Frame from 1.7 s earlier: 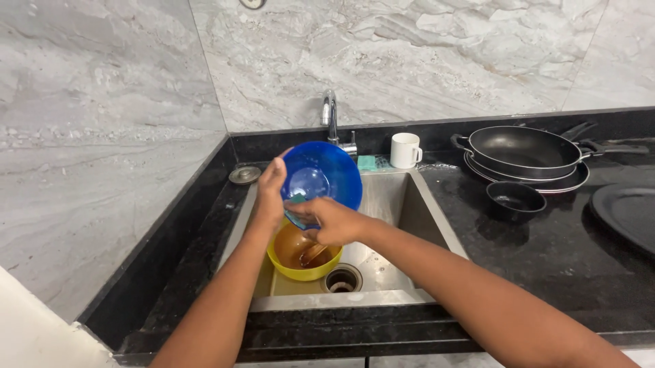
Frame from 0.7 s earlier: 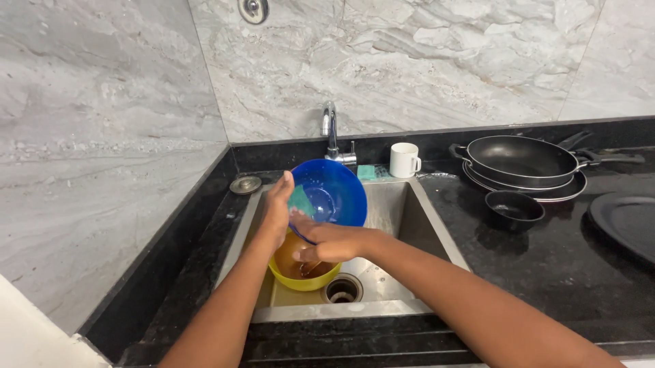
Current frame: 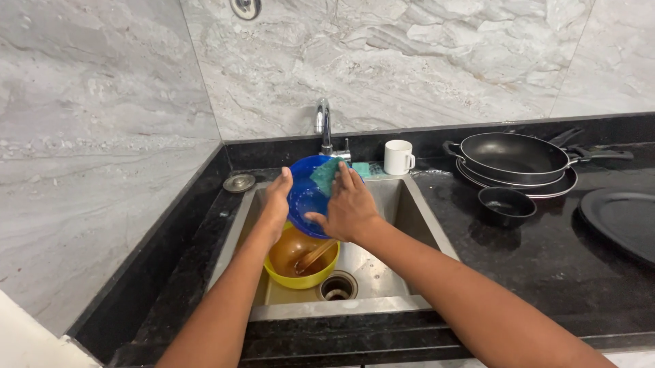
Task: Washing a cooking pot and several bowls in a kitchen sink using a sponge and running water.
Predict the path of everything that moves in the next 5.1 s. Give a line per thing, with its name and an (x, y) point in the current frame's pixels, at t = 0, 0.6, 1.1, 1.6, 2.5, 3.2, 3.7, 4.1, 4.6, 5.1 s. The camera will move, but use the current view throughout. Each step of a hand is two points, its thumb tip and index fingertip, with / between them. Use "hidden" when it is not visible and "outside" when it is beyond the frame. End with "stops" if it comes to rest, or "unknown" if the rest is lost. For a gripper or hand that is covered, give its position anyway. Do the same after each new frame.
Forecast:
blue plastic bowl: (322, 196) (311, 193) (313, 199) (318, 207) (311, 202) (313, 194) (322, 200) (334, 210) (342, 207) (326, 198)
green scouring sponge: (327, 177) (305, 220) (317, 222) (320, 204) (317, 229) (291, 227) (295, 209) (323, 180) (319, 184) (295, 217)
left hand: (287, 168)/(294, 172) (271, 168)/(277, 170) (277, 169)/(287, 174) (287, 174)/(294, 177) (280, 169)/(285, 173) (280, 168)/(286, 171) (285, 171)/(296, 169) (306, 176)/(311, 166) (303, 174)/(315, 170) (286, 169)/(297, 166)
right hand: (301, 217)/(334, 179) (293, 227)/(288, 229) (303, 246)/(333, 244) (318, 229)/(329, 205) (318, 244)/(324, 248) (310, 249)/(276, 217) (297, 202)/(291, 211) (330, 174)/(322, 177) (331, 175)/(322, 178) (302, 226)/(304, 231)

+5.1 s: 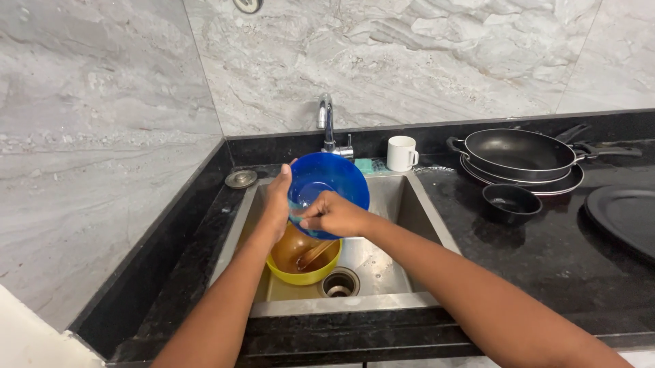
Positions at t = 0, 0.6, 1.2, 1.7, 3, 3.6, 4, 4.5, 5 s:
blue plastic bowl: (327, 194) (322, 197) (322, 199) (321, 196) (316, 201) (319, 206) (324, 214) (326, 219) (320, 207)
green scouring sponge: (296, 214) (333, 206) (326, 192) (330, 191) (321, 229) (335, 199) (322, 193) (307, 200) (336, 209)
left hand: (287, 165)/(298, 162) (290, 166)/(299, 175) (291, 166)/(298, 175) (289, 164)/(299, 175) (281, 165)/(288, 175) (292, 172)/(294, 178) (295, 177)/(304, 192) (293, 178)/(307, 196) (293, 170)/(294, 179)
right hand: (303, 222)/(305, 227) (342, 232)/(342, 217) (333, 226)/(328, 190) (330, 226)/(344, 206) (310, 262)/(338, 246) (318, 232)/(336, 190) (318, 237)/(323, 189) (322, 242)/(303, 201) (321, 226)/(337, 203)

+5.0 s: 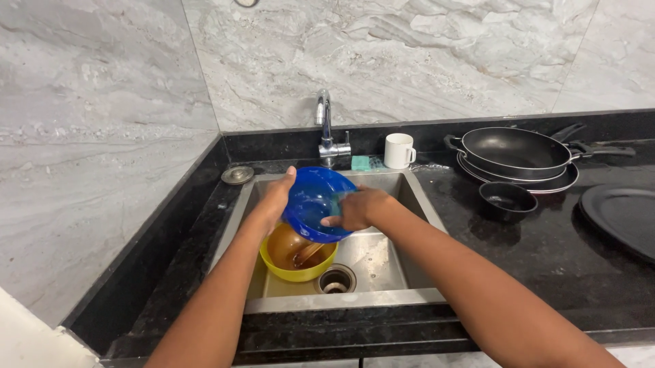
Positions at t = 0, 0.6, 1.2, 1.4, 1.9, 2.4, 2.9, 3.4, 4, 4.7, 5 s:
blue plastic bowl: (319, 204) (310, 201) (323, 184) (322, 179) (313, 177) (306, 185) (306, 202) stops
green scouring sponge: (336, 206) (313, 216) (346, 158) (355, 152) (348, 161) (354, 169) (289, 176) (289, 174) (290, 182) (296, 172) (307, 169)
left hand: (293, 167)/(294, 177) (274, 168)/(284, 181) (277, 165)/(289, 183) (280, 162)/(290, 179) (263, 153)/(288, 163) (261, 153)/(276, 172) (272, 158)/(281, 179) (260, 155)/(281, 183) (264, 160)/(278, 183) (275, 157)/(291, 182) (275, 159)/(290, 186)
right hand: (321, 224)/(337, 201) (309, 232)/(303, 226) (332, 165)/(331, 166) (345, 153)/(339, 153) (351, 152)/(341, 149) (358, 155)/(352, 157) (298, 198)/(285, 186) (295, 204)/(288, 185) (299, 213)/(282, 202) (305, 195)/(292, 179) (318, 184)/(310, 168)

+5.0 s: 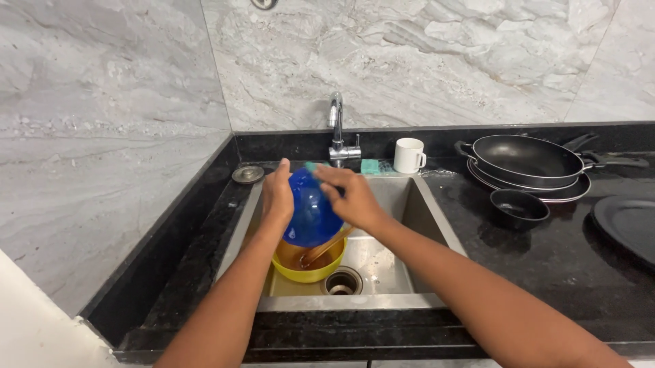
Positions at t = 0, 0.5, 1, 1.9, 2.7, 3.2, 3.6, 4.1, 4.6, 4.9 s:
blue plastic bowl: (311, 206) (308, 199) (295, 188) (303, 195) (293, 191) (299, 194) (300, 193) (300, 200) (294, 194) (303, 201)
green scouring sponge: (315, 170) (307, 176) (315, 177) (308, 172) (314, 174) (311, 177) (306, 175) (311, 173) (302, 185) (310, 175)
left hand: (283, 159)/(297, 186) (278, 159)/(294, 176) (261, 162)/(275, 174) (265, 165)/(276, 173) (255, 163)/(264, 175) (263, 166)/(275, 177) (262, 165)/(273, 177) (263, 168)/(272, 178) (256, 166)/(266, 176) (263, 167)/(270, 179)
right hand: (325, 184)/(317, 169) (314, 205)/(302, 190) (313, 195)/(313, 175) (313, 191)/(301, 171) (311, 197)/(314, 177) (310, 202)/(306, 180) (309, 199)/(298, 172) (318, 192)/(304, 181) (313, 194)/(302, 192) (320, 187)/(310, 186)

